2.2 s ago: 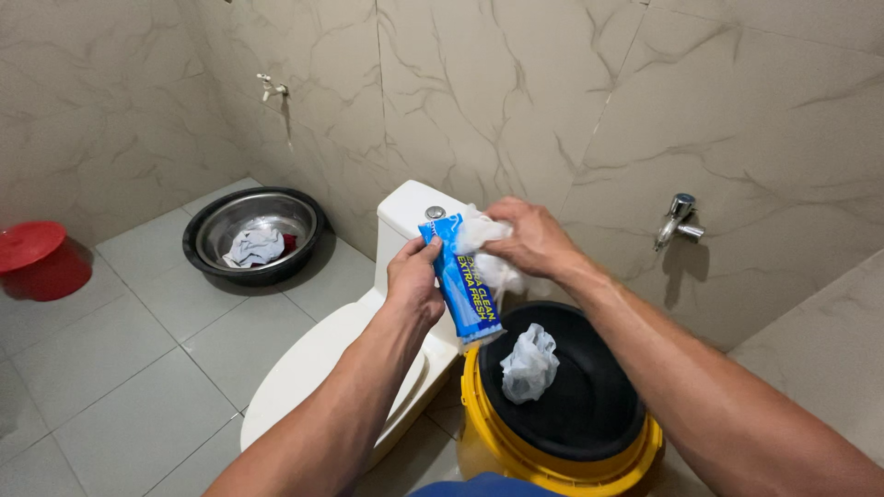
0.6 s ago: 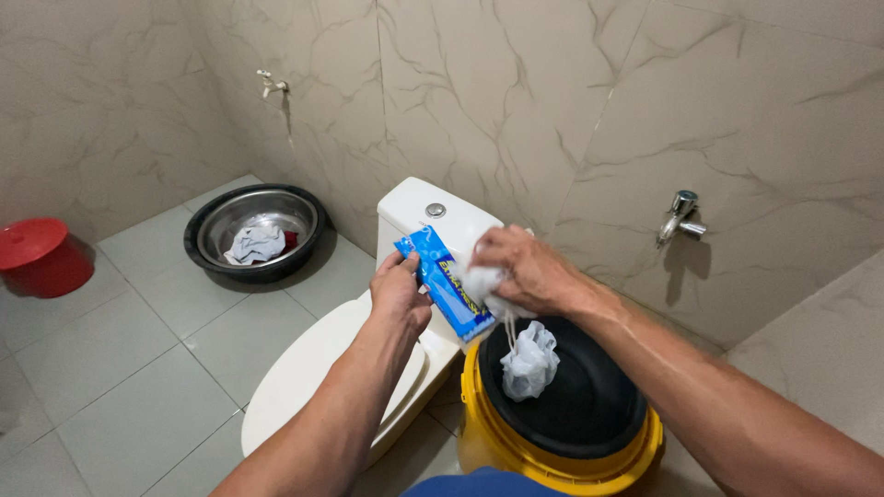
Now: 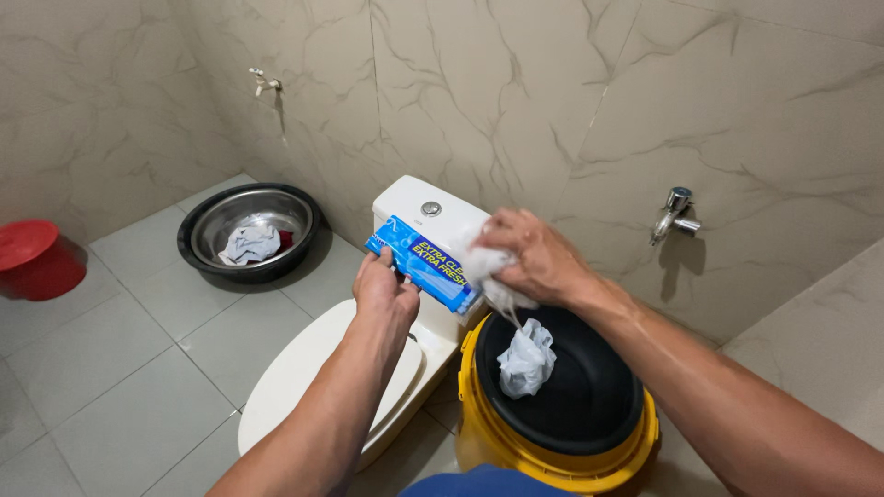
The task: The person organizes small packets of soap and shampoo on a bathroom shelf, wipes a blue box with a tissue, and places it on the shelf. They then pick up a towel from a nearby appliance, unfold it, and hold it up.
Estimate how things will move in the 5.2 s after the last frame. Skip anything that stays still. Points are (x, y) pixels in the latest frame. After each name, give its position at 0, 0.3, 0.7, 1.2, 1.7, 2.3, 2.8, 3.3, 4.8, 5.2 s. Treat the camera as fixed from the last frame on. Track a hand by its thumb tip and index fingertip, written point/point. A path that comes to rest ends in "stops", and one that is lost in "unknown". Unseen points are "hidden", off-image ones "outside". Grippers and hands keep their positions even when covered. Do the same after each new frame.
blue soap bar packet: (421, 265) (422, 265) (459, 279) (465, 294) (468, 290) (455, 283) (418, 265) (410, 274) (470, 262) (473, 246)
white mesh bath sponge: (489, 272) (499, 292) (483, 256) (490, 265) (506, 271) (504, 272) (494, 274) (462, 287) (542, 260) (531, 249)
left hand: (384, 249)/(385, 240) (383, 247)/(382, 237) (418, 249)/(426, 238) (429, 256)/(437, 246) (435, 248)/(454, 249) (420, 248)/(439, 245) (386, 261)/(385, 247) (374, 276)/(380, 266) (439, 271)/(439, 259) (439, 246)/(435, 244)
right hand: (493, 275)/(473, 249) (494, 290)/(479, 274) (479, 250)/(468, 233) (480, 252)/(471, 240) (489, 249)/(475, 250) (489, 256)/(474, 243) (491, 274)/(488, 246) (456, 280)/(454, 254) (536, 261)/(540, 237) (533, 252)/(524, 232)

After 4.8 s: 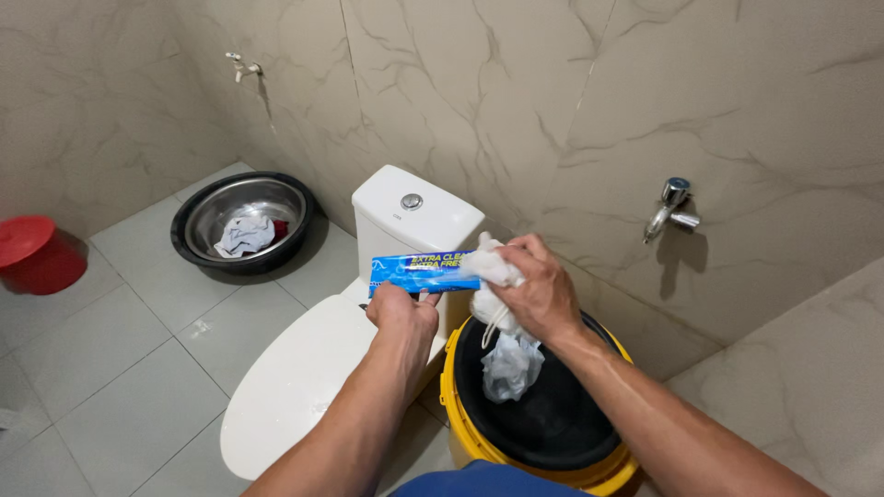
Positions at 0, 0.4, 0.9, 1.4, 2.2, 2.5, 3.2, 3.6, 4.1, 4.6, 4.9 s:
blue soap bar packet: (425, 273) (427, 257) (441, 269) (441, 275) (409, 227) (406, 223) (395, 248) (390, 251) (394, 263) (427, 327) (413, 324)
white mesh bath sponge: (493, 279) (479, 266) (448, 243) (429, 234) (450, 226) (450, 223) (482, 247) (470, 265) (508, 318) (523, 404) (530, 413)
left hand: (389, 285)/(391, 271) (386, 259)/(384, 255) (410, 239)/(408, 236) (412, 234)/(408, 232) (407, 228)/(404, 217) (404, 230)/(400, 215) (350, 251)/(355, 246) (348, 269)/(355, 258) (352, 272)/(357, 268) (385, 332)/(390, 328) (369, 329)/(373, 325)
right hand: (487, 280)/(492, 252) (483, 270)/(472, 246) (454, 246)/(435, 218) (432, 243)/(405, 219) (456, 233)/(424, 201) (455, 231)/(430, 190) (487, 240)/(483, 205) (474, 261)/(463, 230) (513, 306)/(517, 291) (537, 371)/(556, 363) (530, 327)/(539, 329)

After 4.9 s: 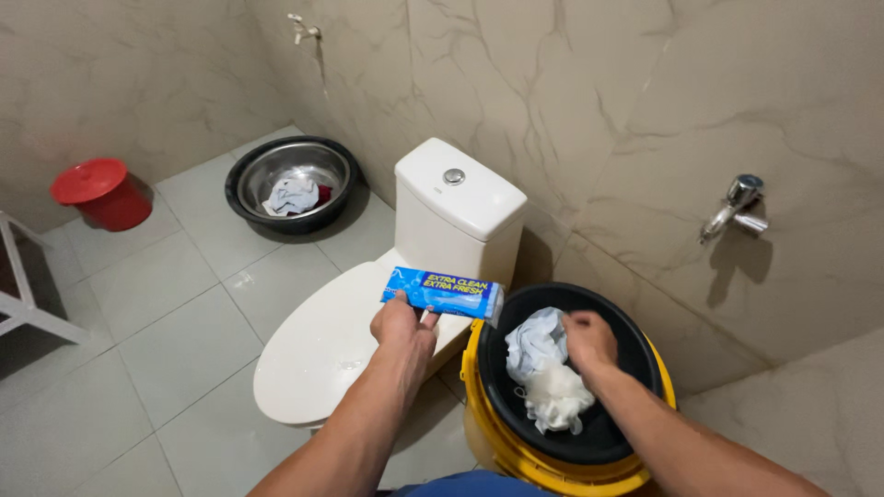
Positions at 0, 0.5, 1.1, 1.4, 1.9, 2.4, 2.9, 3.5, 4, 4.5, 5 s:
blue soap bar packet: (442, 294) (326, 273) (19, 288) outside outside outside outside outside outside outside outside
left hand: (398, 293)/(403, 289) (280, 283)/(288, 275) outside outside outside outside outside outside outside outside outside
right hand: (561, 314)/(570, 317) (344, 262)/(356, 245) (6, 273)/(55, 238) outside outside outside outside outside outside outside outside

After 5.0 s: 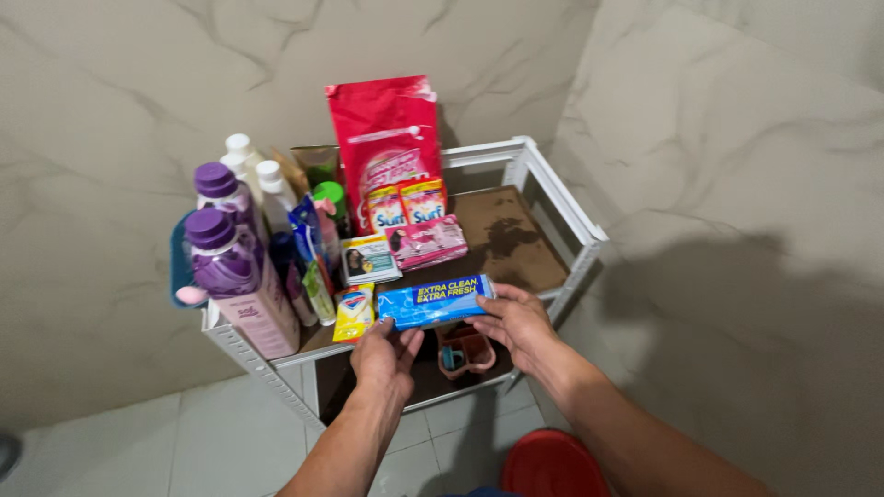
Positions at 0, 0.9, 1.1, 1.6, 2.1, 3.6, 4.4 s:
blue soap bar packet: (435, 302) (427, 279) (425, 273) (418, 268) (411, 270) (394, 269) (410, 266)
left hand: (388, 319)/(390, 315) (384, 306)/(386, 305) (383, 294)/(387, 296) (387, 282)/(373, 290) (377, 292)/(369, 284) (351, 288)/(343, 278) (179, 277)/(192, 274)
right hand: (480, 297)/(479, 290) (462, 275)/(466, 270) (457, 271)/(461, 266) (449, 271)/(455, 267) (442, 271)/(451, 260) (422, 254)/(429, 239) (271, 221)/(273, 218)

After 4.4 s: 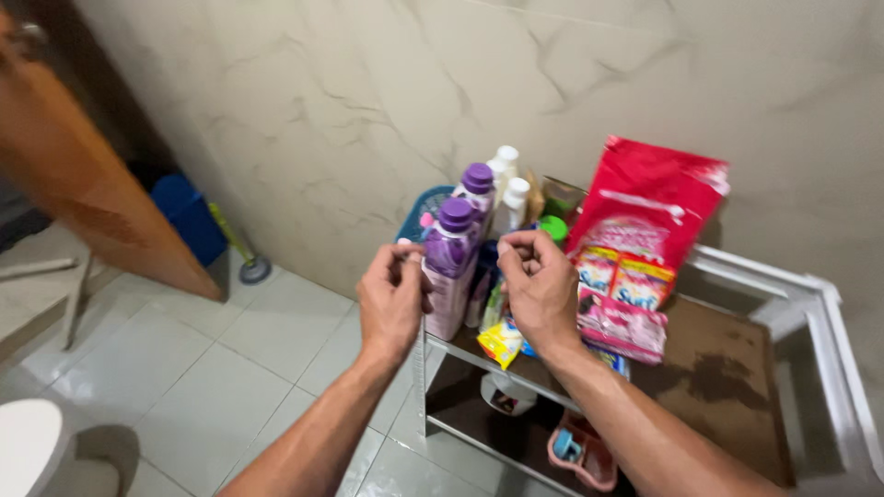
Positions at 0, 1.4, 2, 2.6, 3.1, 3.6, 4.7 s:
left hand: (417, 254)/(425, 255) outside outside outside outside outside outside
right hand: (503, 246)/(505, 243) outside outside outside outside outside outside

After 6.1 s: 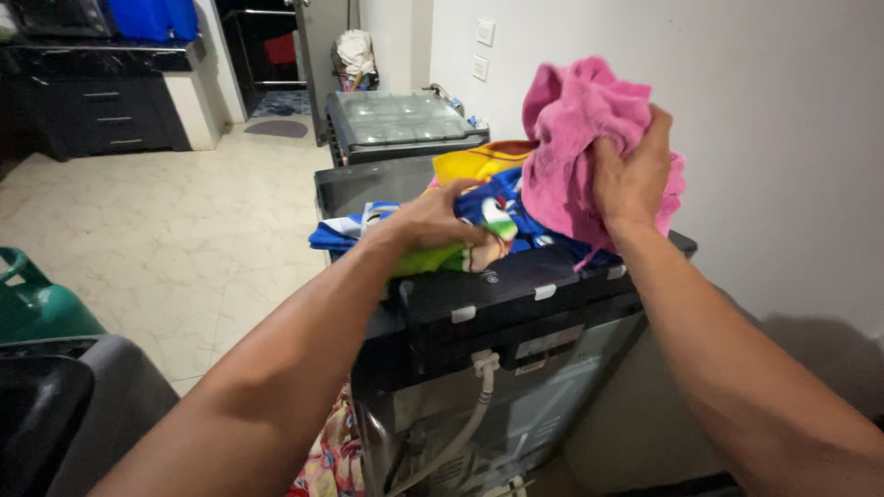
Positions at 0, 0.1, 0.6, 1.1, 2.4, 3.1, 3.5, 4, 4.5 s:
pink towel: (594, 155) (598, 154) (591, 155) (557, 218) (594, 291) (594, 291) hidden hidden hidden
blue and green patterned towel: (463, 218) (458, 218) (433, 180) (316, 210) (190, 426) outside hidden hidden hidden
left hand: (487, 243)/(480, 181) (497, 254)/(466, 175) (357, 109)/(371, 115) (159, 171)/(211, 133) outside/(78, 383) unknown
right hand: (598, 135)/(636, 102) (603, 133)/(644, 101) (610, 149)/(645, 106) (513, 204)/(526, 162) (230, 297)/(205, 305) outside unknown

